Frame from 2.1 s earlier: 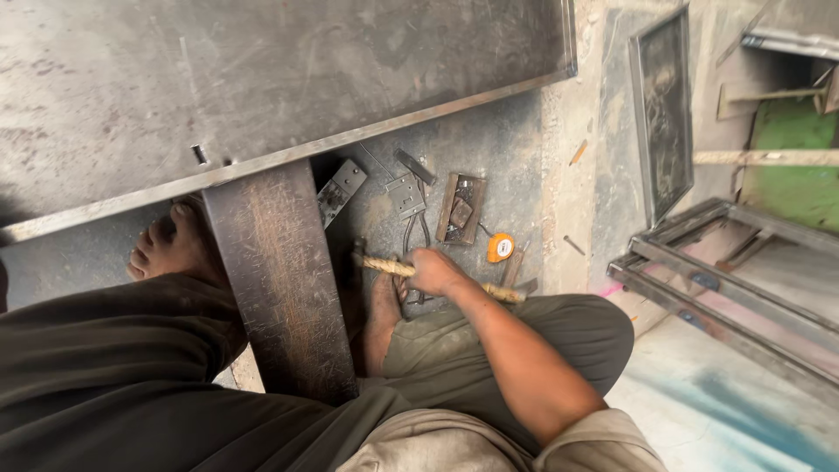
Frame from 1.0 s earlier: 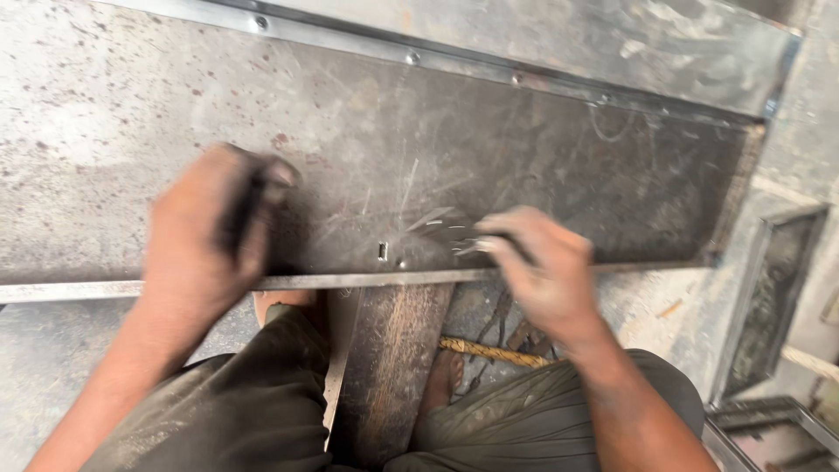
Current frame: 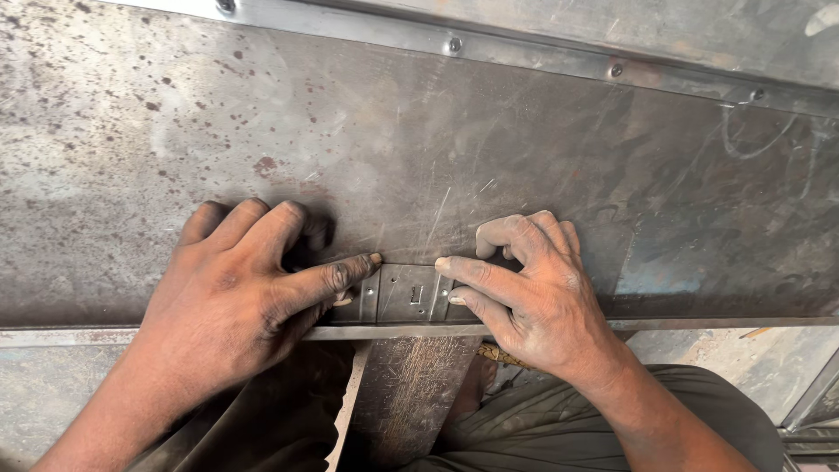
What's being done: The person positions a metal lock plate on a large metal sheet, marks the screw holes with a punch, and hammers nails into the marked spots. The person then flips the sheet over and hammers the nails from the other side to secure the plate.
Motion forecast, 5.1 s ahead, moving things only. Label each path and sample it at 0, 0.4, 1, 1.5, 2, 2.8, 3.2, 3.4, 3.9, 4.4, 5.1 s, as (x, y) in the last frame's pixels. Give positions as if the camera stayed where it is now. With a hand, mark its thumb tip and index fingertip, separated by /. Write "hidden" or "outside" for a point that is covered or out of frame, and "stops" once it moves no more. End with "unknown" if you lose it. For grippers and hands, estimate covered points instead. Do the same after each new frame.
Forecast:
small metal lock plate: (406, 294) (405, 292) (406, 287) (408, 277) (408, 277) (424, 262) (425, 266) (413, 282) (396, 292) (407, 291) (411, 292)
left hand: (325, 313)/(361, 268) (326, 312)/(360, 268) (343, 302)/(363, 260) (340, 296)/(362, 246) (352, 305)/(357, 223) (341, 288)/(341, 223) (350, 294)/(356, 245) (344, 294)/(361, 245) (332, 306)/(351, 261) (343, 302)/(360, 264) (341, 298)/(370, 271)
right hand: (451, 303)/(442, 272) (452, 300)/(443, 271) (455, 293)/(450, 259) (457, 286)/(458, 251) (455, 289)/(436, 268) (466, 294)/(458, 269) (465, 294)/(459, 265) (462, 302)/(449, 274) (443, 306)/(431, 265) (446, 301)/(449, 267) (452, 301)/(454, 269)

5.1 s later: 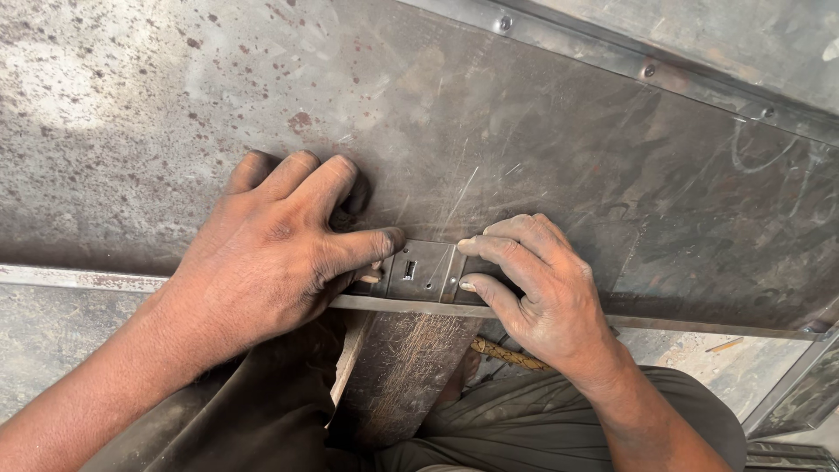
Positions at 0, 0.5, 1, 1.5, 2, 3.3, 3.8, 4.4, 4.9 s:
small metal lock plate: (421, 271) (425, 273) (423, 273) (420, 269) (418, 262) (717, 174) stops
large sheet metal door panel: (426, 125) (426, 125) (426, 125) (426, 125) (426, 125) (428, 145) (483, 117) (514, 88) (521, 69)
thin metal punch: hidden hidden hidden hidden hidden (253, 267) (344, 285) (356, 221) (372, 127)
left hand: (354, 270)/(385, 246) (354, 266)/(387, 245) (355, 270)/(383, 243) (360, 274)/(383, 242) (361, 276)/(376, 241) (270, 239)/(219, 267) (337, 282)/(322, 263) (353, 249)/(319, 226) (411, 139)/(358, 169)
right hand: (460, 284)/(466, 252) (462, 283)/(470, 253) (462, 285)/(468, 255) (460, 287)/(468, 252) (446, 288)/(465, 252) (555, 311)/(594, 313) (632, 293)/(668, 297) (552, 244)/(526, 226) (532, 257)/(524, 242)

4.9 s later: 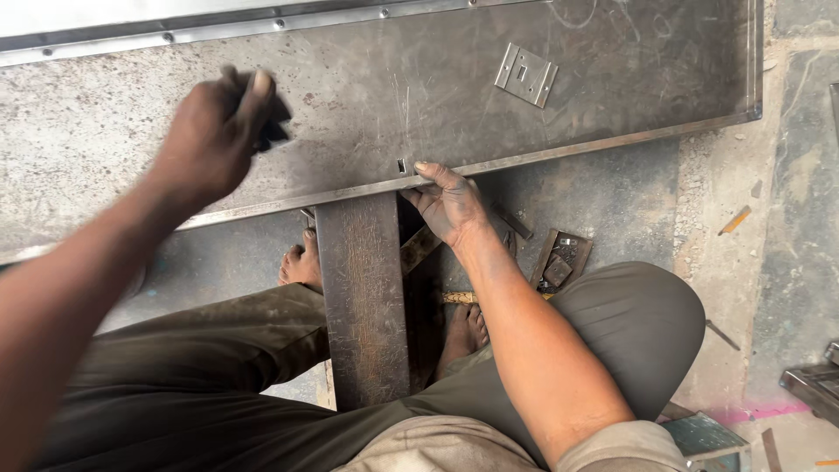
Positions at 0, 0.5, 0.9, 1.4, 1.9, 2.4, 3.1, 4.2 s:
hammer with yellow handle: (472, 298) (472, 298) (472, 298) (472, 298) (472, 298) (472, 298) (472, 298) (529, 280)
large sheet metal door panel: (361, 72) (356, 69) (354, 77) (355, 78) (356, 78) (354, 79) (355, 81) outside
thin metal punch: (256, 98) (357, 132) (368, 141) (369, 139) (369, 139) (365, 137) (370, 137) (410, 142)
left hand: (263, 88)/(271, 132) (363, 131)/(357, 129) (377, 141)/(373, 140) (376, 136)/(372, 136) (376, 136)/(372, 139) (372, 134)/(369, 135) (380, 142)/(376, 134) (388, 152)/(406, 132)
right hand: (421, 166)/(420, 164) (423, 164)/(420, 162) (420, 165)/(420, 165) (422, 166)/(421, 166) (421, 169)/(421, 170) (421, 167)/(421, 168) (422, 167)/(418, 167) (512, 278)/(524, 242)

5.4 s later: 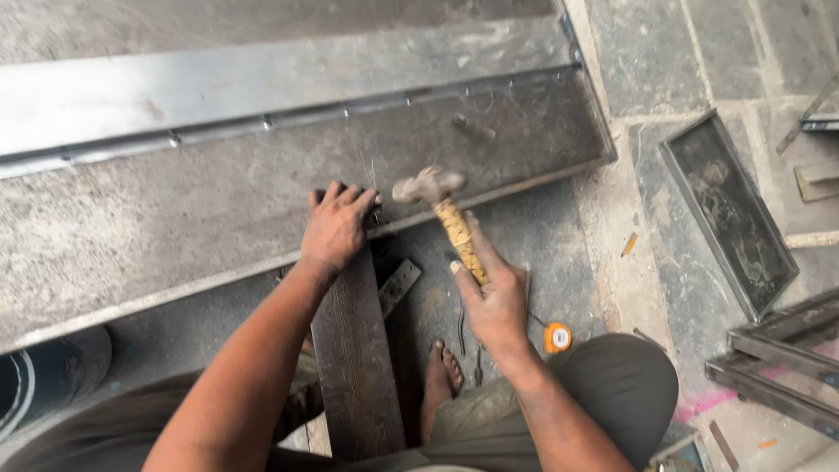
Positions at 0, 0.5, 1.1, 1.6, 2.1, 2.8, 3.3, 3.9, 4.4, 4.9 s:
hammer with yellow handle: (461, 243) (452, 243) (466, 351) (449, 365) stops
small metal lock plate: (475, 127) (475, 127) (475, 127) (475, 127) (475, 127) (428, 141) (411, 300) hidden hidden hidden
large sheet metal door panel: (269, 105) (269, 105) (269, 105) (269, 105) (269, 105) (236, 94) (228, 94) (252, 83) (416, 221) (369, 97)
thin metal punch: (375, 206) (371, 199) (306, 173) (357, 234) (293, 287) (293, 287) (293, 287) (293, 287) hidden hidden
left hand: (356, 217)/(374, 193) (359, 213)/(371, 191) (329, 182)/(326, 181) (387, 274)/(377, 256) (281, 331)/(265, 298) (305, 289)/(291, 255) (236, 273)/(222, 258) (182, 273)/(147, 272) outside unknown
right hand: (458, 267)/(473, 216) (453, 269)/(463, 217) (460, 310)/(453, 312) (476, 257)/(444, 272) (459, 162)/(482, 150) (432, 161)/(447, 133) (463, 210)/(462, 223) (485, 160)/(500, 165) outside (599, 176)/(572, 163)

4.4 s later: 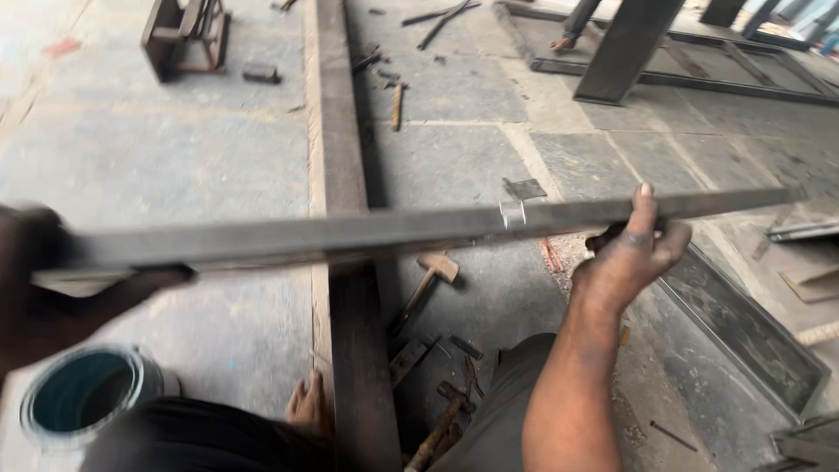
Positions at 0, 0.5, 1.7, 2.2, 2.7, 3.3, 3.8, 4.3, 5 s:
large sheet metal door panel: (393, 233) (380, 191) outside outside outside outside outside (34, 201) (35, 198)
left hand: (191, 261)/(126, 252) (208, 73)/(149, 58) unknown
right hand: (643, 191)/(651, 207) (532, 241)/(524, 244) (535, 199)/(527, 174) (707, 88)/(724, 59) outside outside outside unknown

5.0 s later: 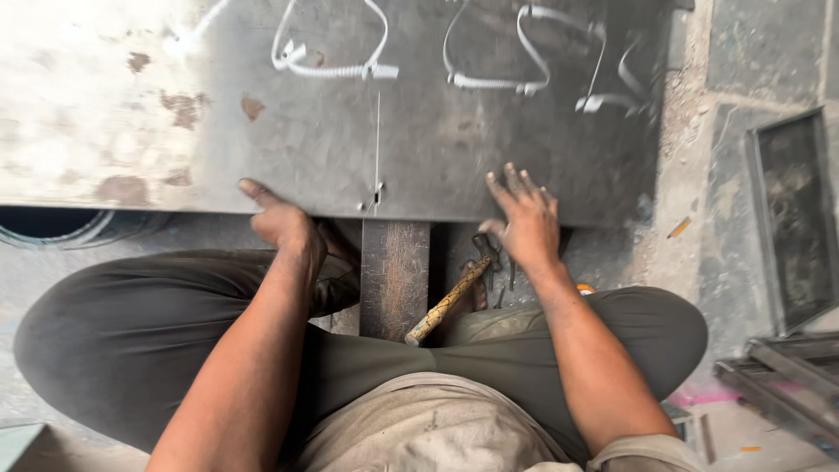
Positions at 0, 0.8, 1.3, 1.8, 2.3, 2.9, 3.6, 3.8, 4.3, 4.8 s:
hammer with yellow handle: (448, 299) (520, 319) (494, 264) (475, 240) (457, 231) (447, 232) (443, 234) (447, 223) (442, 225) (430, 246)
large sheet metal door panel: (315, 79) (348, 88) stops
left hand: (244, 179)/(285, 205) (360, 188)/(329, 184) (327, 191)/(310, 113) (309, 175)/(308, 113) (298, 174)/(309, 114) (307, 176)/(309, 114) (300, 176)/(309, 115) (306, 175)/(309, 114) (303, 176)/(311, 115) (321, 182)/(312, 116)
right hand: (481, 227)/(491, 175) (491, 297)/(492, 275) (467, 250)/(497, 206) (457, 251)/(483, 191) (447, 254)/(470, 190) (443, 263)/(460, 198) (445, 257)/(461, 198) (449, 250)/(467, 194) (448, 249)/(463, 191) (438, 268)/(450, 210)

